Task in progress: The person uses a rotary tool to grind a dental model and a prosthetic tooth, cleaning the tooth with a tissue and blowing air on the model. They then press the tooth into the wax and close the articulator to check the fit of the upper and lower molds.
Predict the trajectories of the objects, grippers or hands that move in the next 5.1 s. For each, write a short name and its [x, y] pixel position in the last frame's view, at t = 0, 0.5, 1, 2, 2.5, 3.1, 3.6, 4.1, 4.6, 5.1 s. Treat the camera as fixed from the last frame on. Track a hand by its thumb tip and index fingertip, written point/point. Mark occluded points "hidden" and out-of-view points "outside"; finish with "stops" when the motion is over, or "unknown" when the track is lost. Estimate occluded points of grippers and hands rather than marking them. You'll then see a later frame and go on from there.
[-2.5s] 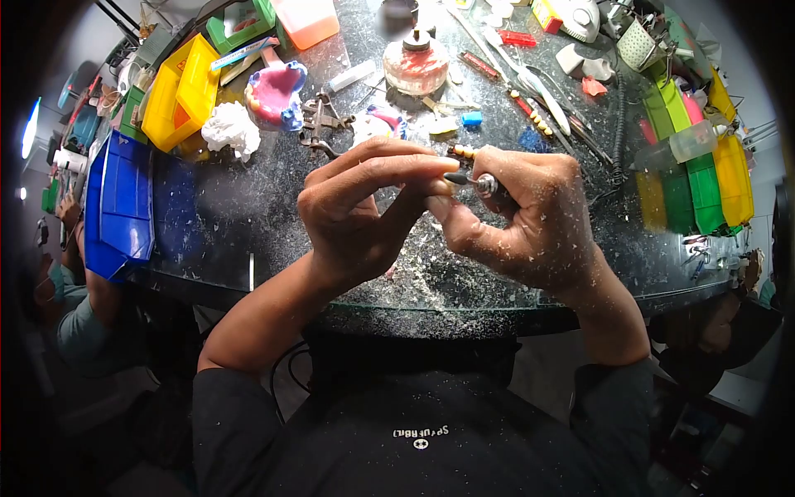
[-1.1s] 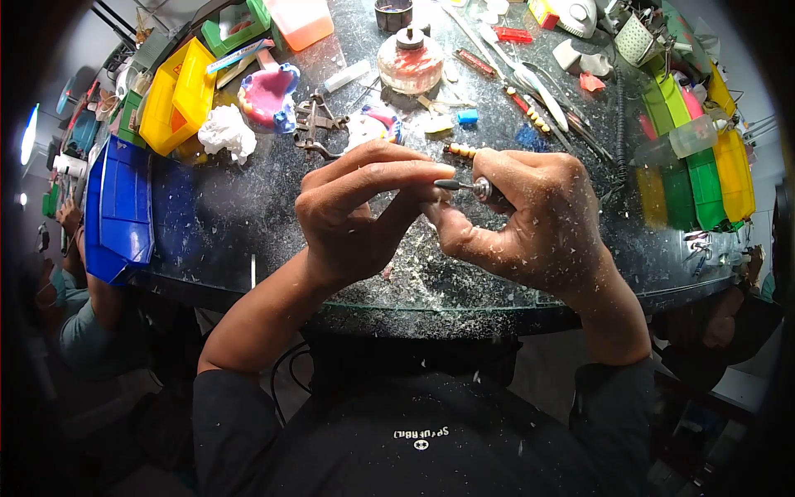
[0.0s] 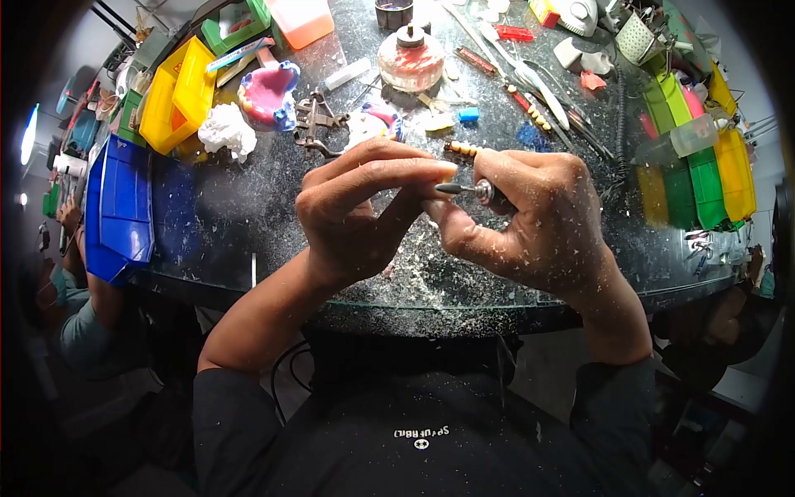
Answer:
right hand: [437, 217]/[498, 205] [435, 217]/[500, 204] [434, 213]/[500, 198] [432, 216]/[496, 201] [448, 214]/[485, 190] [447, 215]/[492, 191] stops

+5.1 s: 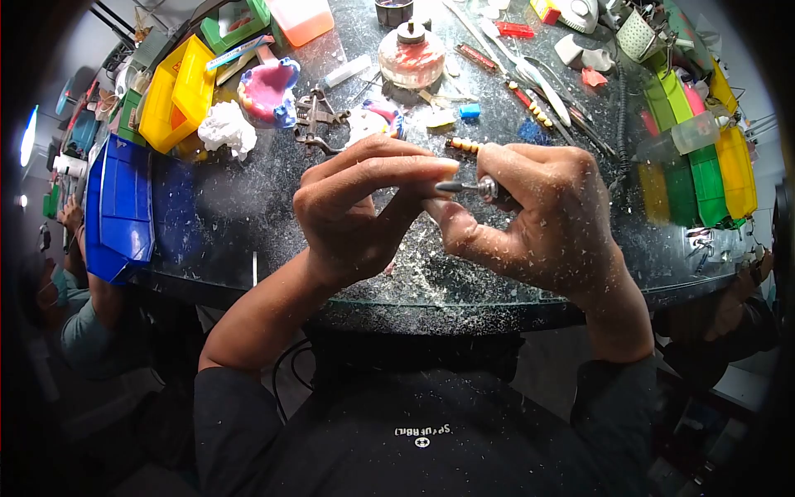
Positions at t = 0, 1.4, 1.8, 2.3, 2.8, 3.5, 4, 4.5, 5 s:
rotary grinding handpiece: [496, 191] [498, 183] [498, 183] [498, 191] [498, 181] [498, 192] [537, 211] [548, 189] [499, 175]
small prosthetic tooth: [445, 183] [440, 181] [442, 183] [444, 189] [444, 185] [441, 186] [453, 178] [458, 170] [448, 156]
left hand: [440, 184]/[449, 162] [435, 185]/[440, 159] [433, 185]/[440, 160] [436, 186]/[447, 163] [438, 185]/[442, 164] [440, 186]/[443, 163] [452, 194]/[456, 173] [448, 188]/[457, 165] [437, 176]/[444, 156]
right hand: [445, 216]/[499, 189] [441, 215]/[499, 188] [444, 212]/[504, 190] [447, 217]/[502, 189] [443, 214]/[505, 187] [445, 216]/[504, 194] [481, 202]/[462, 172] [475, 188]/[480, 158] [440, 203]/[506, 184]

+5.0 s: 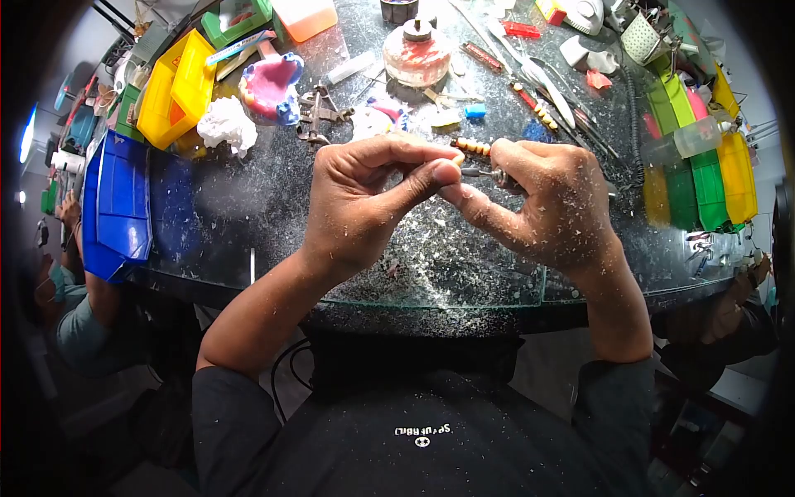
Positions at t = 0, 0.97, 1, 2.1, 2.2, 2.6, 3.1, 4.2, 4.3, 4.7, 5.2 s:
rotary grinding handpiece: [507, 178] [516, 176] [517, 178] [520, 183] [522, 186] [522, 197] [518, 202] [516, 210] [515, 209] [515, 206] [517, 216]
small prosthetic tooth: [457, 158] [462, 170] [462, 172] [466, 185] [467, 188] [467, 199] [465, 205] [466, 219] stops
left hand: [445, 177]/[452, 158] [444, 186]/[452, 171] [443, 187]/[451, 171] [455, 195]/[452, 176] [455, 199]/[452, 177] [457, 206]/[455, 182] [452, 207]/[460, 188] [455, 224]/[466, 203] [455, 225]/[465, 206] [454, 227]/[462, 203] [450, 219]/[459, 201]
right hand: [447, 206]/[513, 187] [458, 205]/[523, 185] [456, 207]/[522, 184] [453, 216]/[522, 188] [452, 221]/[517, 184] [449, 233]/[513, 186] [443, 241]/[516, 199] [443, 250]/[511, 205] [442, 251]/[511, 205] [443, 247]/[515, 207] [440, 254]/[519, 212]

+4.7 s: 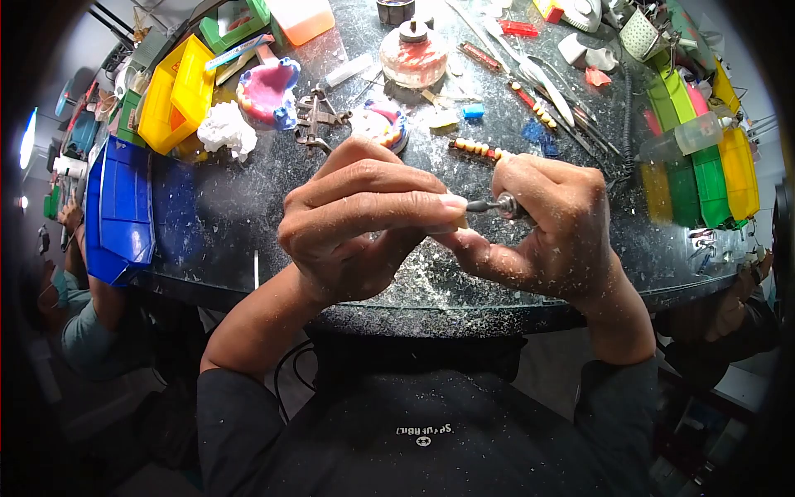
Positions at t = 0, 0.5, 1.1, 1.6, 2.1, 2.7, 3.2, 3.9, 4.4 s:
rotary grinding handpiece: [512, 206] [514, 216] [508, 204] [511, 201] [524, 232] [509, 180] [510, 182] [600, 51] [589, 43]
small prosthetic tooth: [460, 219] [456, 218] [456, 208] [456, 195] [457, 177] [454, 161] [457, 171] [442, 144] [433, 143]
left hand: [449, 229]/[456, 205] [446, 221]/[453, 203] [448, 217]/[450, 194] [444, 205]/[444, 178] [442, 188]/[451, 174] [424, 171]/[447, 159] [440, 183]/[453, 169] [420, 159]/[436, 141] [414, 156]/[430, 131]
right hand: [439, 249]/[513, 208] [436, 256]/[516, 212] [435, 252]/[506, 214] [449, 229]/[504, 198] [480, 199]/[472, 168] [453, 208]/[501, 174] [445, 215]/[507, 183] [587, 43]/[588, 27] [569, 42]/[561, 28]

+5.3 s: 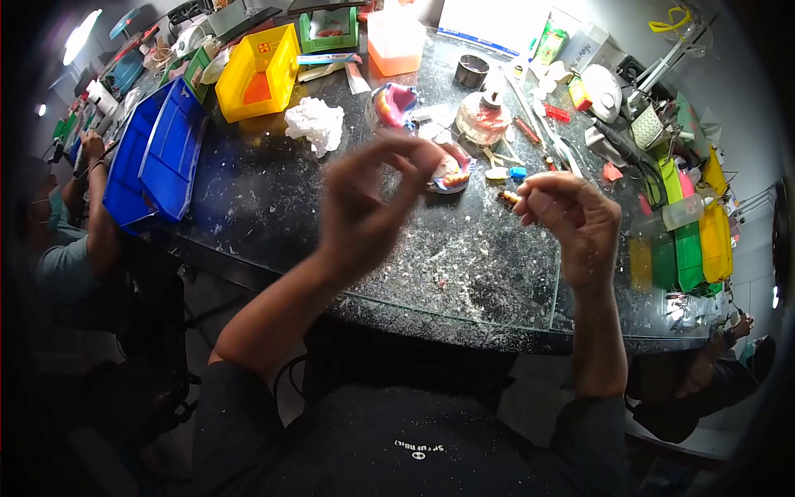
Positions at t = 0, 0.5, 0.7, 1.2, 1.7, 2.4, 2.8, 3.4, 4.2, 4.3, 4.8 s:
small prosthetic tooth: [522, 190] [580, 190] [592, 200] [603, 207] [605, 208] [605, 211] [604, 211] [582, 202] [477, 168] [476, 170] [473, 178]
articulator with upper and lower wax dental models: [420, 134] [414, 151] [416, 121] [472, 75] [480, 57] [489, 59] [489, 59] [429, 87] [453, 163] stops
left hand: [431, 156]/[439, 145] [358, 111]/[397, 105] [376, 90]/[395, 78] [467, 100]/[466, 53] [474, 80]/[467, 40] [484, 86]/[486, 39] [485, 83]/[486, 38] [371, 57]/[398, 53] [433, 159]/[455, 145] [435, 162]/[455, 143] [439, 178]/[449, 136]
right hand: [537, 199]/[531, 180] [587, 198]/[583, 185] [595, 210]/[594, 197] [601, 220]/[605, 207] [604, 220]/[610, 207] [604, 221]/[610, 208] [604, 219]/[610, 207] [582, 214]/[582, 196] [470, 181]/[475, 158] [471, 187]/[475, 160] [468, 198]/[476, 169]

